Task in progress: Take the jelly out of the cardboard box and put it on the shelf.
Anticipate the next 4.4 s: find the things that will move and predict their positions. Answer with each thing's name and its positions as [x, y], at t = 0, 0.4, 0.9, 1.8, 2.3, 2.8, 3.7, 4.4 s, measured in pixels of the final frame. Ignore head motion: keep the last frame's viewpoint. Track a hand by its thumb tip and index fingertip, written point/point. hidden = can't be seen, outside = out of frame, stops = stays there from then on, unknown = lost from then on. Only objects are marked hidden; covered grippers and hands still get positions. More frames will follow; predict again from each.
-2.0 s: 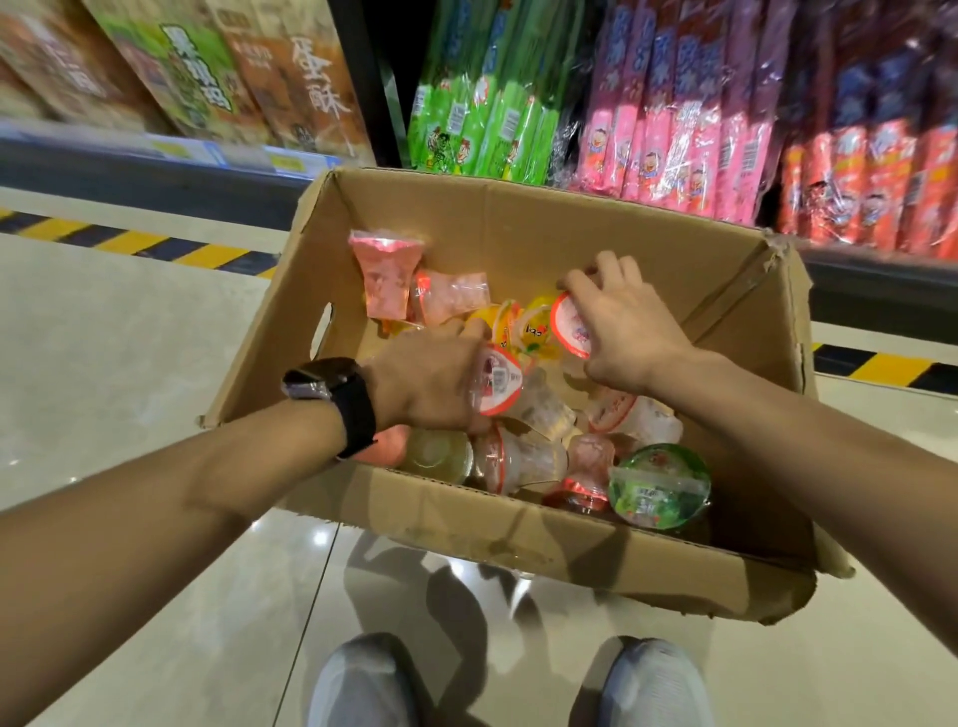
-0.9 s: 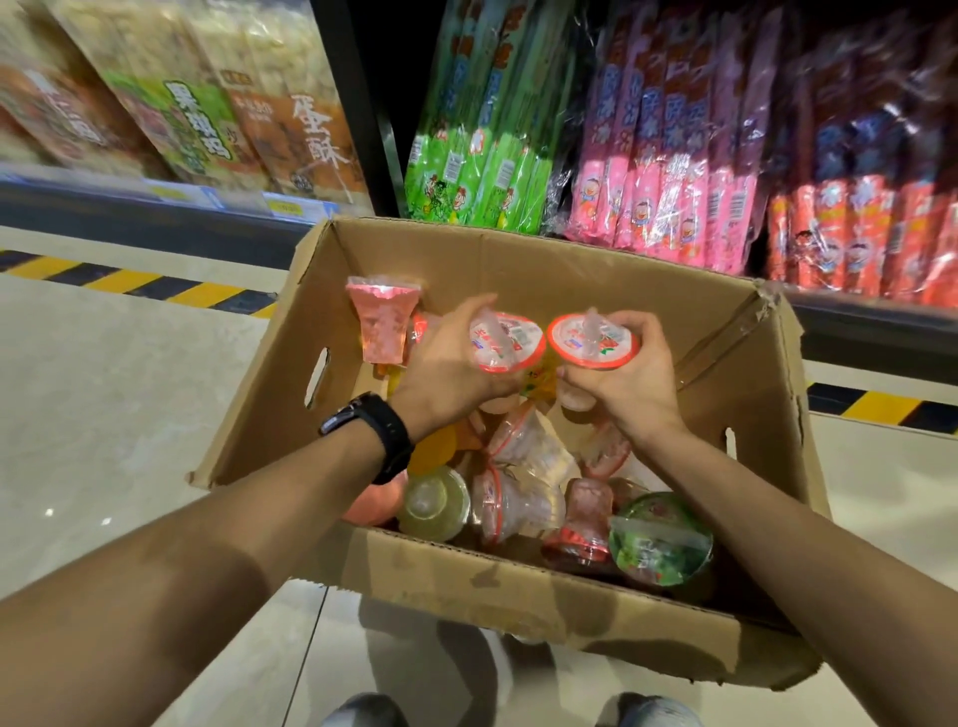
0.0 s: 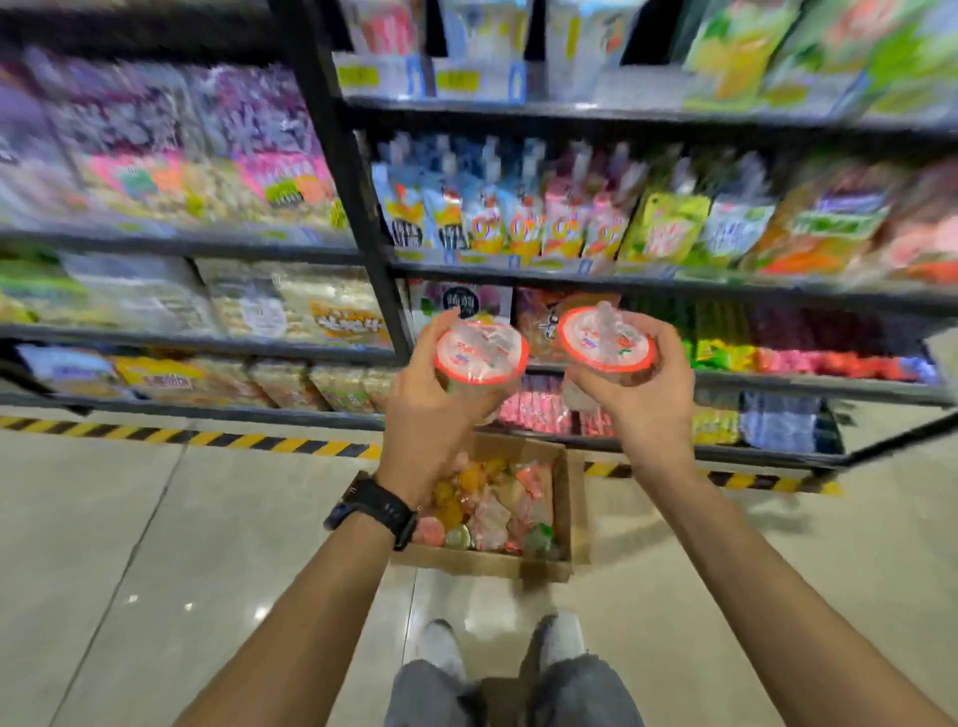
clear jelly cup with red-rimmed lid: [481, 360] outside hidden outside outside outside outside outside
clear jelly cup with red-rimmed lid: [603, 349] outside hidden outside outside outside outside outside
left hand: [517, 383]/[461, 314] [773, 23]/outside unknown
right hand: [565, 368]/[612, 322] [867, 22]/outside unknown

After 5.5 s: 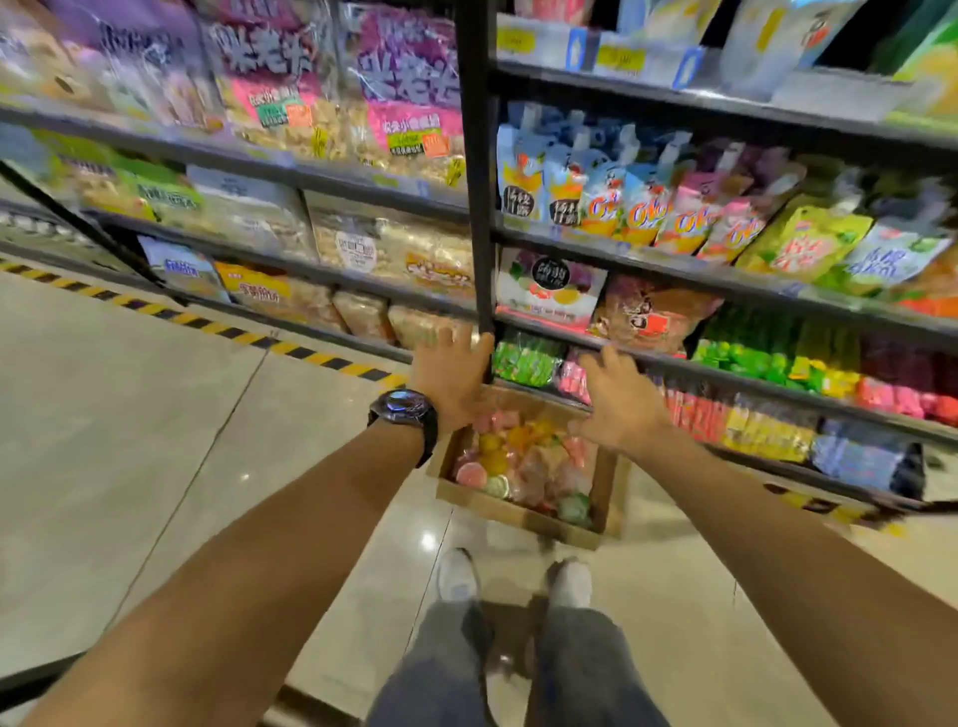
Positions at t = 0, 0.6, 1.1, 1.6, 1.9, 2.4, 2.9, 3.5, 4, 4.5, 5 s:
yellow jelly cup with green-trimmed lid: [491, 450] [491, 450] [497, 474] [504, 480] [503, 481] [498, 481] [498, 479] [516, 451] [712, 329] hidden hidden
orange jelly cup: [518, 438] [518, 438] [514, 446] [518, 442] [523, 450] [525, 449] [523, 451] [553, 430] [711, 349] outside hidden
left hand: [500, 394]/[485, 337] [491, 467]/[487, 434] [503, 473]/[496, 446] [503, 472]/[507, 438] [500, 463]/[501, 432] [502, 466]/[499, 434] [504, 467]/[498, 432] [527, 446]/[508, 405] [621, 371]/[561, 288] [871, 156]/outside outside
right hand: [565, 423]/[583, 361] [530, 473]/[536, 443] [513, 456]/[523, 433] [518, 452]/[518, 424] [523, 462]/[529, 433] [524, 459]/[525, 430] [516, 462]/[528, 428] [540, 445]/[563, 414] [646, 378]/[728, 317] [891, 172]/outside outside

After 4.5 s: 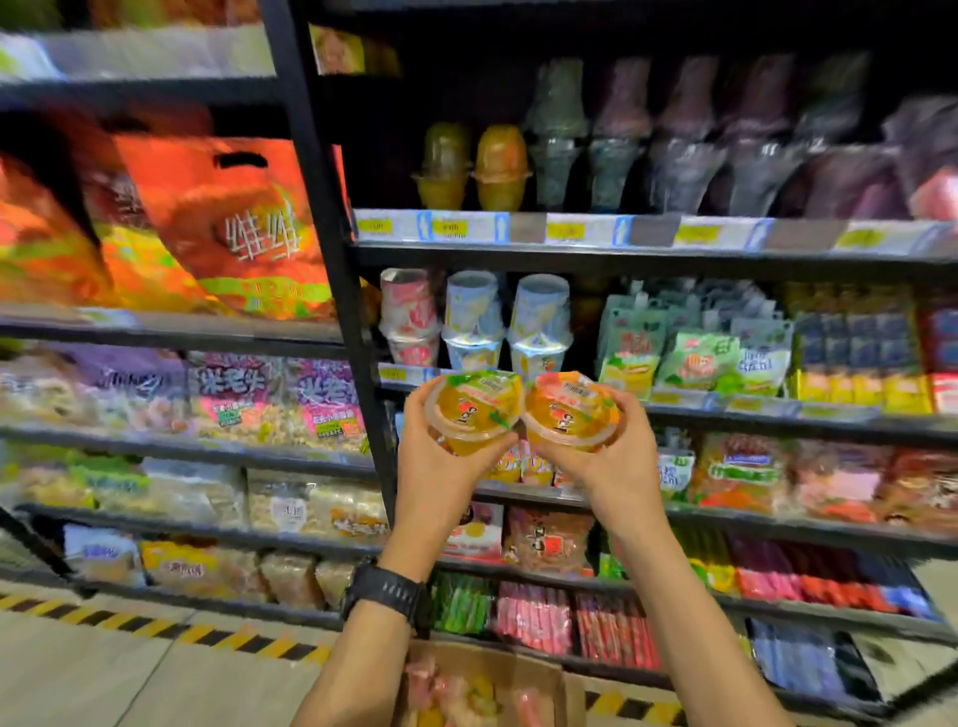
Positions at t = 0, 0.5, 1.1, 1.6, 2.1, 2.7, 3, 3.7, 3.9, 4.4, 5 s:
yellow jelly cup with green-trimmed lid: [474, 409] [445, 261] [446, 105] [446, 139] [447, 147] stops
orange jelly cup: [570, 414] [537, 263] [544, 153] [519, 177] [501, 190] stops
left hand: [515, 440]/[455, 381] [478, 274]/[425, 231] [442, 96]/[414, 89] [472, 155]/[448, 140] [466, 159]/[438, 125] [448, 145]/[428, 113] [462, 151]/[450, 98] [475, 272]/[454, 217] [470, 395]/[451, 342] [447, 610]/[431, 554] outside/[454, 693]
right hand: [527, 445]/[579, 392] [496, 288]/[557, 243] [512, 174]/[565, 133] [500, 197]/[532, 166] [490, 211]/[525, 190] [484, 204]/[522, 185] [558, 181]/[598, 126] [568, 267]/[580, 203] [552, 404]/[560, 343] [523, 622]/[535, 554] outside/[526, 691]

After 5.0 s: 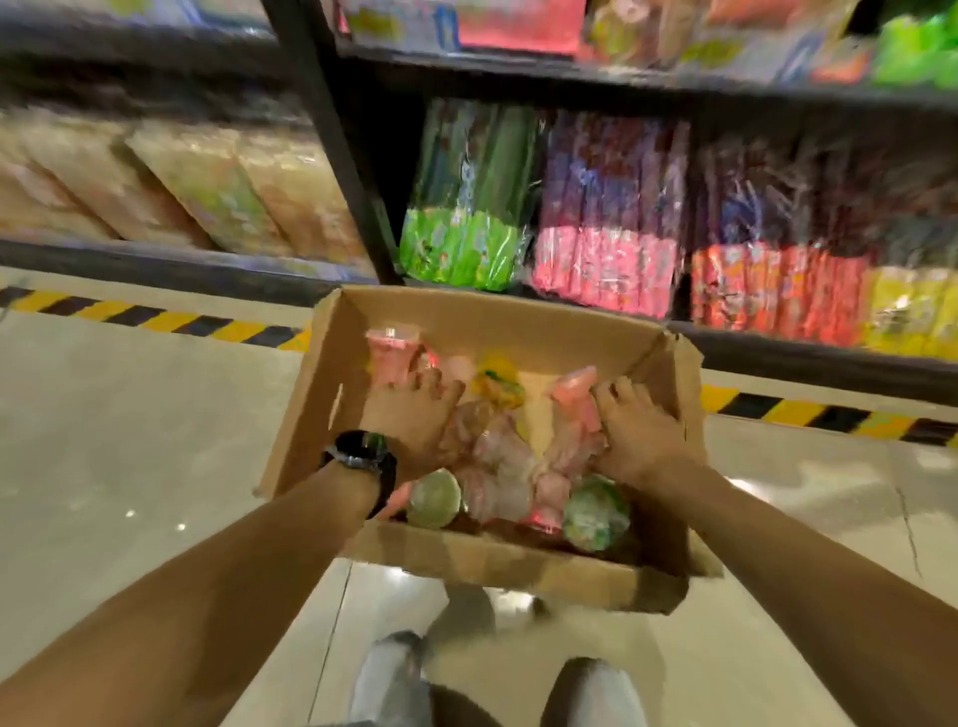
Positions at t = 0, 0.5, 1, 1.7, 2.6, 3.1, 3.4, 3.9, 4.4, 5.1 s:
clear jelly cup with red-rimmed lid: [501, 444] [501, 444] [518, 440] [508, 416] [508, 382] [473, 249] hidden hidden hidden hidden
clear jelly cup with red-rimmed lid: [570, 447] [569, 448] [566, 448] [560, 419] [570, 387] [624, 294] hidden hidden hidden hidden
left hand: [460, 440]/[453, 383] [508, 470]/[516, 402] [513, 466]/[524, 402] [508, 442]/[503, 385] [522, 414]/[498, 356] [515, 323]/[457, 235] unknown
right hand: [575, 462]/[595, 383] [557, 466]/[581, 428] [570, 469]/[575, 442] [549, 452]/[560, 410] [546, 414]/[571, 379] [571, 346]/[614, 295] unknown

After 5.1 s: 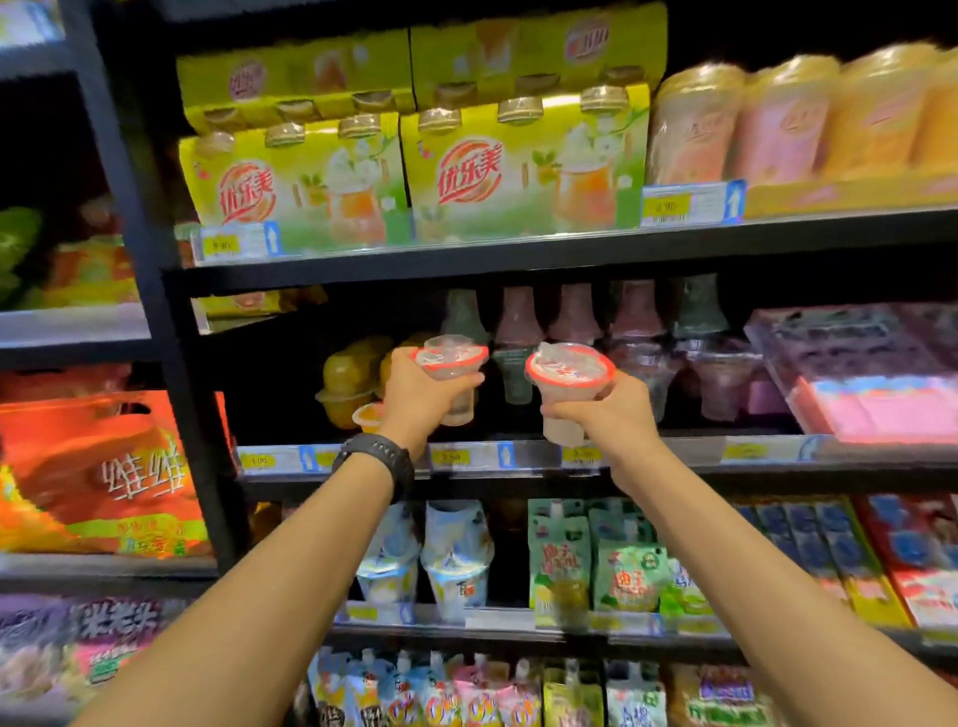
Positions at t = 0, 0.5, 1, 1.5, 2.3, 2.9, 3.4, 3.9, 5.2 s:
clear jelly cup with red-rimmed lid: [452, 375] [463, 385] [466, 394] [459, 392] stops
clear jelly cup with red-rimmed lid: [567, 388] [534, 386] [526, 396] [521, 396] [517, 386] stops
left hand: [495, 370]/[453, 367] [484, 377]/[452, 386] [469, 400]/[444, 402] [445, 388]/[425, 370] [452, 383]/[431, 373] [435, 404]/[415, 358] [481, 419]/[458, 364] [438, 492]/[412, 433] outside
right hand: [540, 409]/[566, 373] [505, 400]/[529, 389] [504, 411]/[527, 409] [514, 406]/[537, 405] [505, 403]/[537, 396] [531, 416]/[535, 360] [566, 419]/[575, 365] [484, 494]/[481, 434] outside

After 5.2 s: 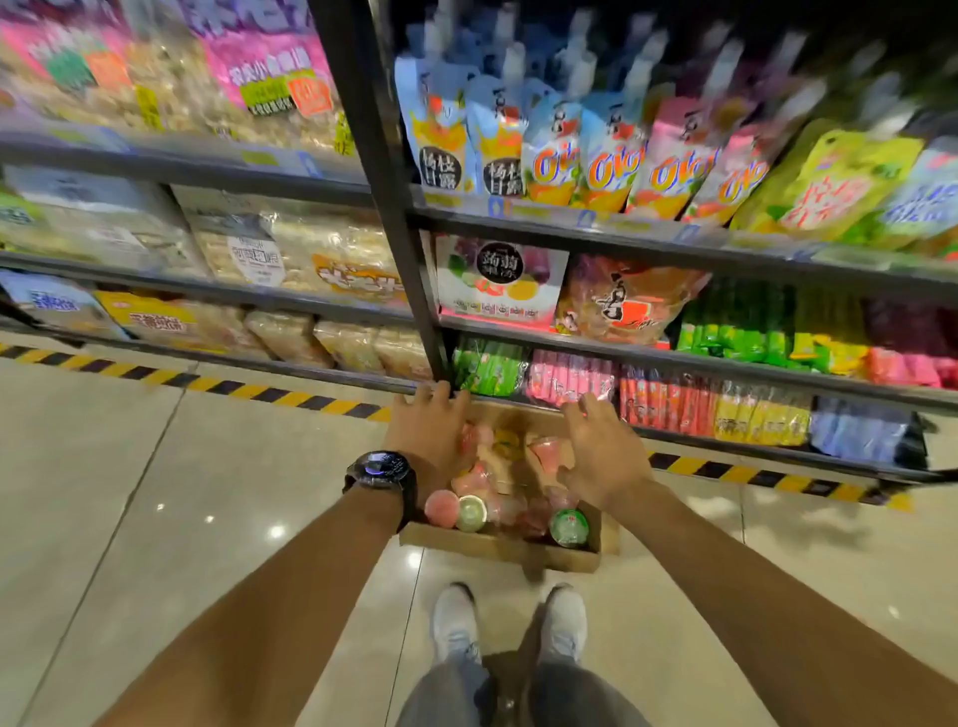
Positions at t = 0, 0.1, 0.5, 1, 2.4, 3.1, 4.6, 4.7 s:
pale pink jelly cup with red lid: hidden hidden [478, 439] [478, 439] [606, 267] hidden hidden hidden
pink jelly cup with pink lid: [548, 454] [548, 454] [548, 454] [544, 449] [854, 305] hidden hidden hidden
left hand: [474, 434]/[462, 393] [471, 457]/[462, 425] [480, 473]/[478, 445] [492, 488]/[481, 460] [682, 327]/[617, 237] unknown
right hand: [555, 466]/[566, 411] [548, 477]/[554, 429] [548, 488]/[553, 447] [537, 462]/[544, 460] [770, 367]/[843, 301] unknown

